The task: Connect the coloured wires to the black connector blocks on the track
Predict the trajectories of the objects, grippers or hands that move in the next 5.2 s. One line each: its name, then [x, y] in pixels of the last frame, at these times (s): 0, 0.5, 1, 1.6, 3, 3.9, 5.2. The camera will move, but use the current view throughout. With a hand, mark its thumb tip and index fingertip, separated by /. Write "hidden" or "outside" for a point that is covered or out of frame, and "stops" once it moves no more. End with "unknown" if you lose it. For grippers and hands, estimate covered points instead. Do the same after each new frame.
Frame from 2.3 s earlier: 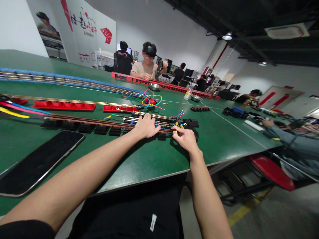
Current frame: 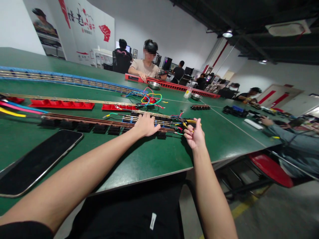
yellow-handled pliers: [187, 123] [189, 126] [196, 142] [196, 143] [191, 147] [190, 147] [186, 145]
green wire with yellow ring terminal: [179, 133] [179, 133] [179, 133] [186, 135] [185, 130] [186, 131] [186, 136]
left hand: [160, 125]/[152, 121] [160, 125]/[153, 120] [160, 125]/[153, 121] [160, 125]/[153, 121] [161, 125]/[159, 121] [155, 123]/[158, 124] [156, 123]/[158, 124]
right hand: [200, 117]/[193, 120] [194, 122]/[190, 119] [204, 144]/[197, 139] [203, 143]/[196, 138] [190, 156]/[190, 145] [188, 154]/[189, 149] [193, 145]/[187, 145]

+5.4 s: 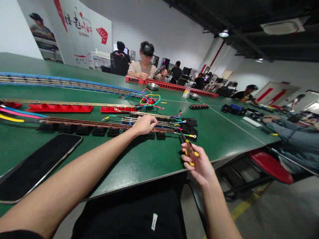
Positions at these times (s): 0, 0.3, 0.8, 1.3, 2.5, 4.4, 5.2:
yellow-handled pliers: [186, 146] [189, 152] [188, 143] [188, 142] [184, 142] [180, 142] [185, 139]
green wire with yellow ring terminal: [186, 135] [187, 135] [187, 135] [187, 135] [187, 135] [188, 135] [179, 134]
right hand: [190, 144]/[184, 145] [199, 145]/[187, 146] [194, 139]/[184, 141] [197, 138]/[186, 141] [186, 138]/[184, 142] [173, 150]/[175, 140] [193, 136]/[188, 134]

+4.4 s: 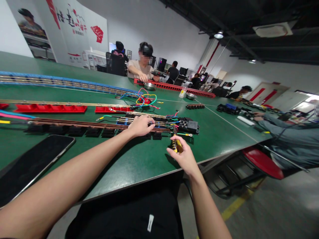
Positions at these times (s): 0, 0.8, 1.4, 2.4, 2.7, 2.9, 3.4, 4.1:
yellow-handled pliers: [176, 141] [181, 139] [182, 138] [183, 136] [179, 134] [178, 135] [177, 136] [176, 137]
green wire with yellow ring terminal: [183, 134] [175, 133] stops
right hand: [169, 149]/[171, 140] [189, 136]/[184, 133] [188, 139]/[183, 133] [189, 137]/[183, 131] [183, 137]/[179, 130] [183, 137]/[178, 130] [176, 141]/[179, 133] [174, 145]/[176, 137]

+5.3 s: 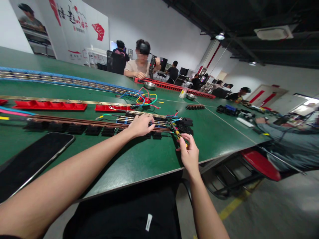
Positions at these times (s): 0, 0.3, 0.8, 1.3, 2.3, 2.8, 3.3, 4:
yellow-handled pliers: [179, 136] [181, 136] [181, 137] [182, 137] [194, 140] [190, 140] [190, 144] [188, 145]
right hand: [181, 139]/[181, 135] [186, 137]/[183, 132] [190, 135]/[186, 133] [189, 135]/[185, 133] [203, 138]/[197, 136] [202, 137]/[191, 134] [195, 143]/[188, 139] [188, 153]/[189, 141]

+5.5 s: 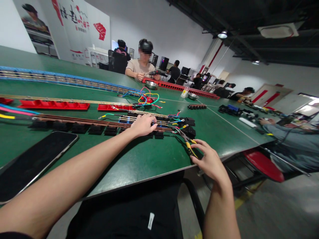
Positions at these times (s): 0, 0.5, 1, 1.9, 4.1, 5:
yellow-handled pliers: [190, 145] [193, 141] [193, 144] [193, 143] [180, 136] [176, 137]
right hand: [193, 155]/[190, 148] [196, 145]/[191, 140] [202, 137]/[194, 136] [201, 139]/[196, 136] [180, 142]/[179, 131] [172, 145]/[178, 134]

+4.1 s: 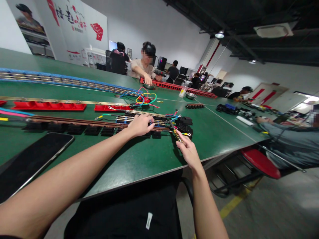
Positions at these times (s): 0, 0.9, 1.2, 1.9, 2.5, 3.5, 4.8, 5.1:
yellow-handled pliers: [177, 135] [173, 137] [175, 136] [176, 137] [177, 137] [176, 137] [187, 137] [187, 137]
right hand: [177, 141]/[177, 131] [169, 145]/[176, 134] [172, 144]/[179, 134] [175, 146]/[180, 136] [177, 147]/[180, 138] [175, 142]/[175, 135] [195, 135]/[192, 134] [194, 135]/[193, 134]

